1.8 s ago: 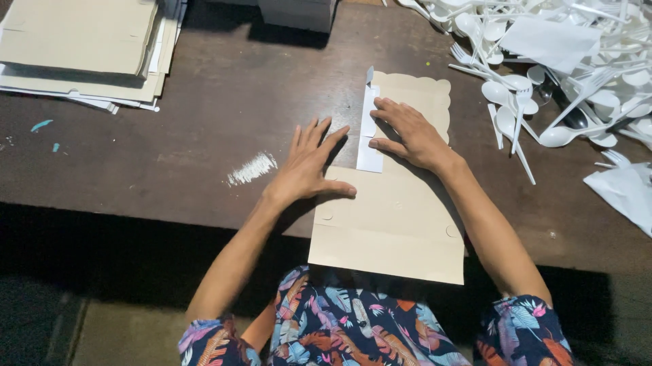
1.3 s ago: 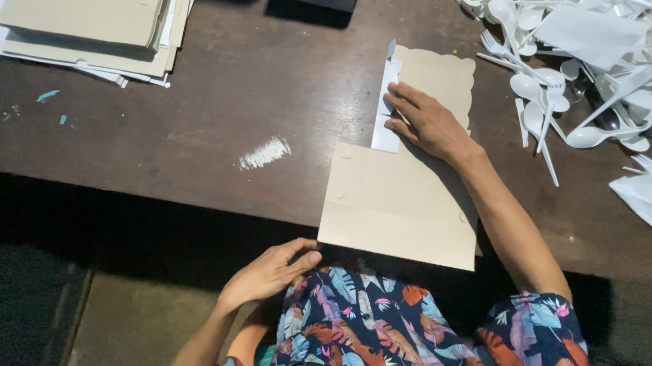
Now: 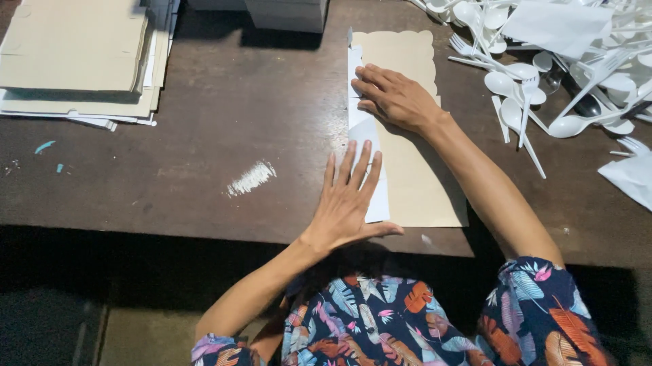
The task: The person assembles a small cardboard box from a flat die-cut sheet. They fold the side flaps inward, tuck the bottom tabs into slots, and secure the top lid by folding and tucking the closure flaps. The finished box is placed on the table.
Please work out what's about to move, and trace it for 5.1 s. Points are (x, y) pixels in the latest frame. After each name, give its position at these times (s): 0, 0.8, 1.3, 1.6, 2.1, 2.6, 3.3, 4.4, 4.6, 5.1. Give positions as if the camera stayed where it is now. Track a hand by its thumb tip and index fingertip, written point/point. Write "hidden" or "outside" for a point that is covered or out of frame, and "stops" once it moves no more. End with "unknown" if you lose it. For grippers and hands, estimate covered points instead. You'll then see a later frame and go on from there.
beige die-cut cardboard box blank: (405, 137) (402, 133) (403, 131) (401, 130) (401, 126) (401, 126) (400, 127) (403, 129) (405, 142) (402, 153)
left hand: (403, 233)/(379, 152) (364, 180)/(360, 153) (361, 174)/(359, 151) (348, 115)/(328, 89) (359, 192)/(337, 131) (354, 110)/(323, 79) (353, 208)/(333, 148) (354, 240)/(336, 144) (391, 163)/(375, 88) (446, 73)/(407, 36)
right hand: (360, 106)/(353, 81) (366, 192)/(362, 137) (359, 194)/(356, 140) (360, 194)/(355, 138) (361, 188)/(357, 133) (361, 189)/(356, 134) (360, 188)/(356, 133) (362, 194)/(358, 138) (370, 201)/(368, 157) (439, 110)/(442, 101)

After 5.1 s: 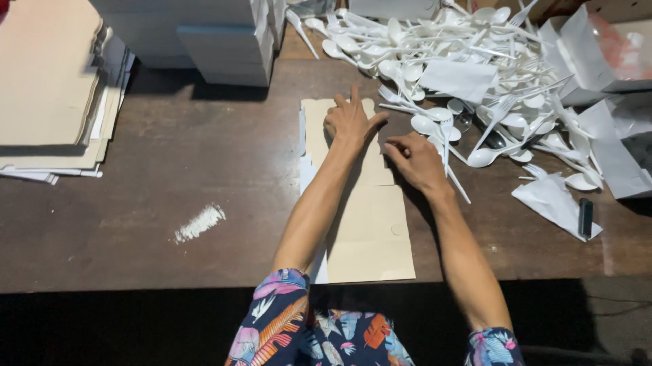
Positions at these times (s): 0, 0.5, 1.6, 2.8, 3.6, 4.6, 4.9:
left hand: (389, 117)/(353, 88) (380, 106)/(377, 88) (391, 107)/(372, 88) (382, 121)/(370, 110) (377, 132)/(369, 109) (377, 147)/(370, 116) (380, 149)/(371, 114)
right hand: (384, 149)/(387, 141) (379, 144)/(383, 134) (383, 151)/(385, 133) (389, 153)/(379, 138) (385, 156)/(380, 142) (388, 145)/(385, 137) (376, 100)/(389, 105)

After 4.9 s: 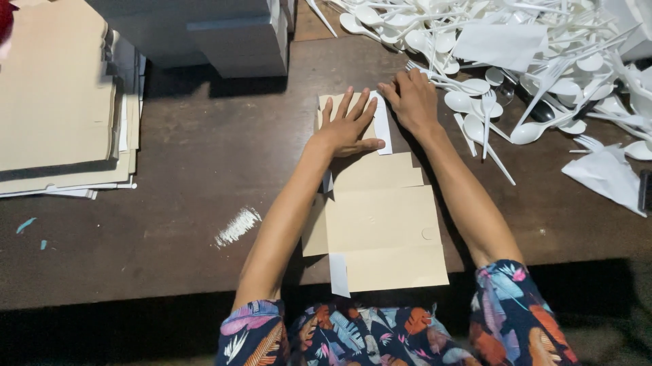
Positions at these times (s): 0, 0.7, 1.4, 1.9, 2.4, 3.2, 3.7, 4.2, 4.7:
beige die-cut cardboard box blank: (369, 189) (367, 184) (365, 181) (369, 184) (367, 179) (359, 186) (350, 190) (342, 187) (348, 172)
left hand: (387, 142)/(375, 102) (379, 148)/(374, 95) (380, 146)/(374, 90) (381, 148)/(375, 94) (380, 146)/(373, 91) (381, 207)/(440, 179) (370, 207)/(401, 169) (384, 218)/(363, 188) (369, 194)/(372, 162)
right hand: (380, 85)/(396, 88) (385, 122)/(395, 110) (386, 138)/(394, 107) (382, 85)/(405, 90) (392, 148)/(401, 124) (432, 257)/(451, 244) (419, 245)/(437, 232) (382, 251)/(380, 225) (381, 144)/(398, 134)

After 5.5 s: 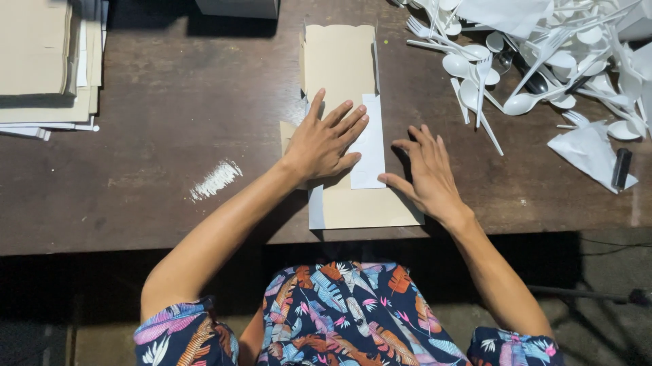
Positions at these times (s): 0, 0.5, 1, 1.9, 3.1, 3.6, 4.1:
left hand: (363, 155)/(370, 119) (370, 172)/(368, 121) (370, 171)/(367, 120) (369, 170)/(365, 119) (370, 168)/(366, 117) (367, 184)/(369, 111) (363, 190)/(379, 116)
right hand: (378, 178)/(395, 144) (380, 98)/(404, 74) (379, 163)/(398, 127) (374, 137)/(394, 97) (381, 175)/(396, 131) (388, 196)/(407, 178) (371, 209)/(370, 197)

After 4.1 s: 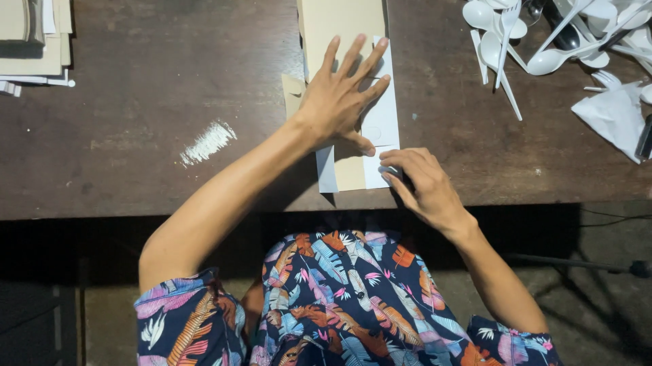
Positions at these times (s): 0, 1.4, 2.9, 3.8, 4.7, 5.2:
beige die-cut cardboard box blank: (351, 81) (354, 70) (348, 74) (354, 79) (347, 62) (342, 56)
left hand: (373, 157)/(395, 73) (373, 146)/(387, 77) (382, 132)/(381, 51) (332, 196)/(326, 134) (324, 148)/(310, 108) (316, 135)/(306, 86)
right hand: (383, 178)/(383, 164) (394, 131)/(409, 77) (381, 146)/(414, 90) (416, 112)/(417, 113) (411, 118)/(413, 129) (404, 116)/(407, 127)

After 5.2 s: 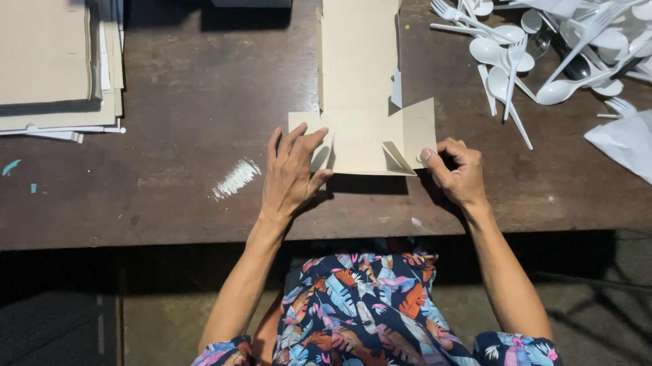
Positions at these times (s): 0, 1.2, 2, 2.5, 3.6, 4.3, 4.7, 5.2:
left hand: (337, 176)/(326, 128) (408, 192)/(384, 191) (427, 136)/(416, 151) (426, 141)/(416, 147) (431, 135)/(419, 136) (314, 150)/(294, 141) (324, 159)/(310, 125) (329, 153)/(312, 129)
right hand: (423, 150)/(427, 160) (422, 146)/(423, 157) (423, 144)/(424, 156) (429, 152)/(418, 148) (428, 138)/(425, 141) (324, 147)/(335, 118) (332, 150)/(333, 119) (333, 154)/(333, 125)

